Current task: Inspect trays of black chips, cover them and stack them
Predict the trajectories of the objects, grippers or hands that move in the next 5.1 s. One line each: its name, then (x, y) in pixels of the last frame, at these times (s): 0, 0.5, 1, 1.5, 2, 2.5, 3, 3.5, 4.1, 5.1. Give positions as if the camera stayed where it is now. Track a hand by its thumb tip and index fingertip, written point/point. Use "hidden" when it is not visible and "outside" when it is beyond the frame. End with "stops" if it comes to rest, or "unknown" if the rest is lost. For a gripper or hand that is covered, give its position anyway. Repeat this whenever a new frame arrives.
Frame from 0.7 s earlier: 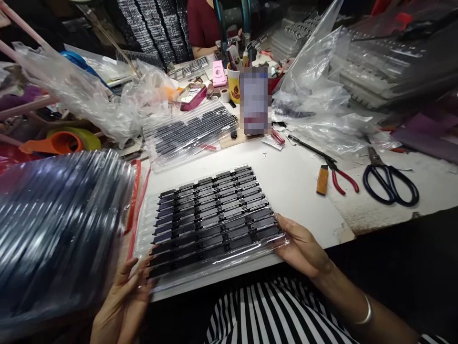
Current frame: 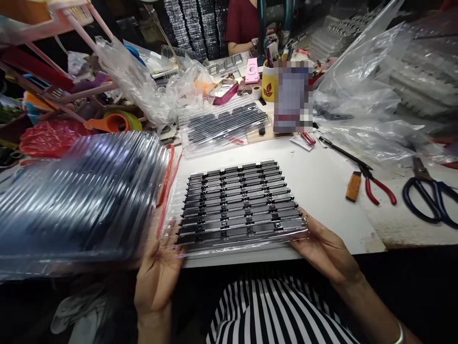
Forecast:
left hand: (159, 238)/(165, 218) (157, 233)/(159, 215) (160, 234)/(167, 215) (160, 237)/(172, 218) (166, 242)/(170, 220) (163, 243)/(168, 218) (167, 244)/(164, 217) (168, 245)/(163, 216) (155, 243)/(168, 217) (162, 243)/(168, 219)
right hand: (304, 215)/(291, 199) (304, 213)/(291, 210) (305, 213)/(292, 208) (304, 214)/(294, 202) (304, 220)/(289, 222) (307, 217)/(289, 224) (305, 220)/(291, 220) (306, 220)/(292, 220) (306, 220)/(292, 221) (312, 218)/(293, 227)

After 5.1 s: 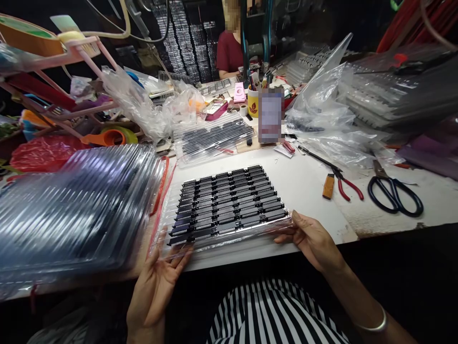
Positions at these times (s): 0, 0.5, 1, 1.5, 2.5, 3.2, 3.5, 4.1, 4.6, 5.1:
clear tray of black chips: (223, 204) (222, 203) (222, 204) (223, 204) (219, 199) (217, 199) (223, 198) (223, 217) (221, 228) (211, 239)
left hand: (156, 248)/(162, 224) (157, 247)/(163, 224) (158, 247)/(161, 223) (163, 249)/(162, 226) (146, 242)/(159, 224) (139, 240)/(156, 223) (139, 238)/(158, 223) (146, 245)/(156, 228) (187, 270)/(174, 249) (196, 210)/(187, 191)
right hand: (291, 212)/(276, 222) (290, 216)/(278, 223) (291, 216)/(277, 221) (289, 215)/(274, 220) (287, 208)/(274, 215) (292, 201)/(279, 215) (291, 204)/(279, 215) (278, 250)/(274, 264) (275, 207)/(268, 202) (246, 278)/(229, 255)

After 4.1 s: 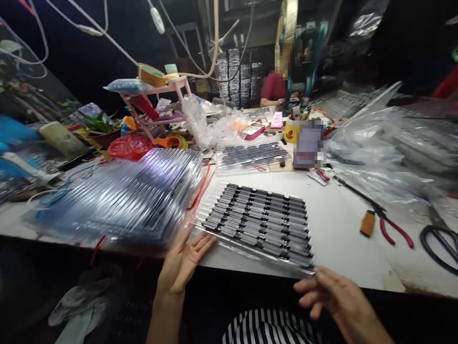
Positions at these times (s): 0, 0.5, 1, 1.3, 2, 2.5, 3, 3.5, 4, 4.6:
clear tray of black chips: (256, 222) (254, 231) (244, 239) (257, 227) (259, 220) (260, 215) (259, 217) (261, 214) (259, 207) (260, 208)
left hand: (191, 229)/(196, 218) (221, 259)/(210, 239) (233, 210)/(225, 193) (265, 192)/(261, 178) (210, 219)/(202, 204) (207, 214)/(204, 203) (205, 209)/(204, 200) (202, 199)/(203, 189) (199, 198)/(197, 186) (201, 197)/(198, 185)
right hand: (309, 266)/(303, 280) (309, 224)/(301, 219) (276, 281)/(260, 257) (230, 302)/(220, 260) (319, 225)/(311, 213) (302, 216)/(308, 196) (294, 192)/(298, 180) (308, 197)/(304, 186) (314, 192)/(313, 181) (319, 192)/(317, 179)

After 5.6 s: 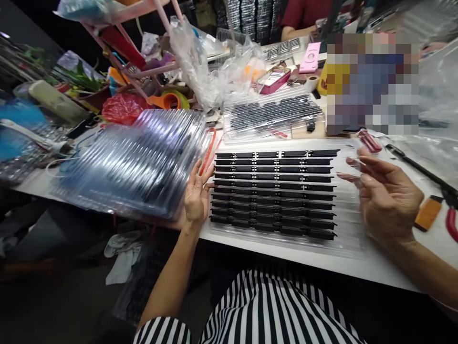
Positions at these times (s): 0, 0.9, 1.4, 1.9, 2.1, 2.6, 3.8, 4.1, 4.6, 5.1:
clear tray of black chips: (279, 193) (276, 203) (276, 203) (276, 203) (276, 203) (276, 203) (291, 256) (297, 264) (278, 214) (278, 203)
clear ribbed plastic tray cover: (132, 165) (95, 173) (187, 185) (254, 194) (276, 197) (272, 195) (288, 248) (292, 254) (275, 206) (278, 197)
left hand: (199, 175)/(201, 160) (89, 223)/(37, 212) unknown
right hand: (357, 175)/(361, 158) (349, 228)/(350, 205) (359, 222)/(342, 204) (441, 222)/(397, 187) (381, 214)/(360, 192) (347, 193)/(344, 179) (391, 261)/(359, 229) (393, 272)/(378, 250) (345, 183)/(339, 184) (338, 204)/(334, 188)

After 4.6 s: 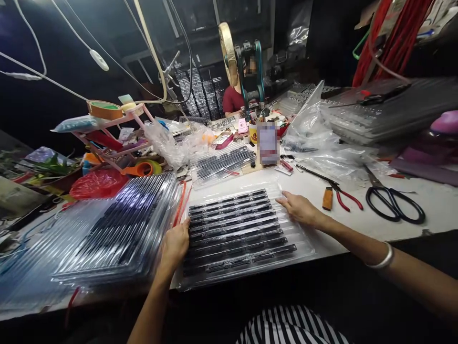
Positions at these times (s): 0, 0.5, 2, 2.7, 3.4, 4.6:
clear tray of black chips: (242, 232) (241, 223) stops
clear ribbed plastic tray cover: (243, 229) (243, 221) (243, 219) (244, 222) (244, 200) (289, 154)
left hand: (188, 217)/(189, 234) (197, 232)/(194, 221) (195, 242)/(196, 227) (194, 239)/(198, 226) unknown
right hand: (275, 195)/(278, 197) (278, 210)/(276, 201) (288, 204)/(281, 196) (273, 181)/(272, 177) (291, 185)/(285, 175) (332, 194)/(328, 188)

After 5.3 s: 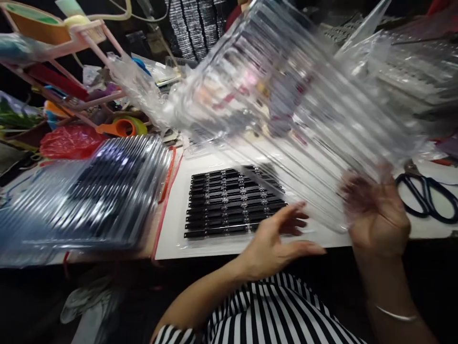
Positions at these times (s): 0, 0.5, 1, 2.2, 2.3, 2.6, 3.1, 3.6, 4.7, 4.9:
clear ribbed plastic tray cover: (290, 119) (319, 125) (368, 134) (243, 200) (248, 199) (246, 201) (243, 199) stops
left hand: (323, 252)/(310, 207) (308, 216)/(306, 221) (336, 258)/(315, 187) (176, 206)/(183, 199) (181, 211)/(184, 203) (178, 203)/(179, 192) (220, 201)/(213, 181) (222, 203)/(214, 182) (189, 193)/(199, 197) (193, 193)/(198, 199)

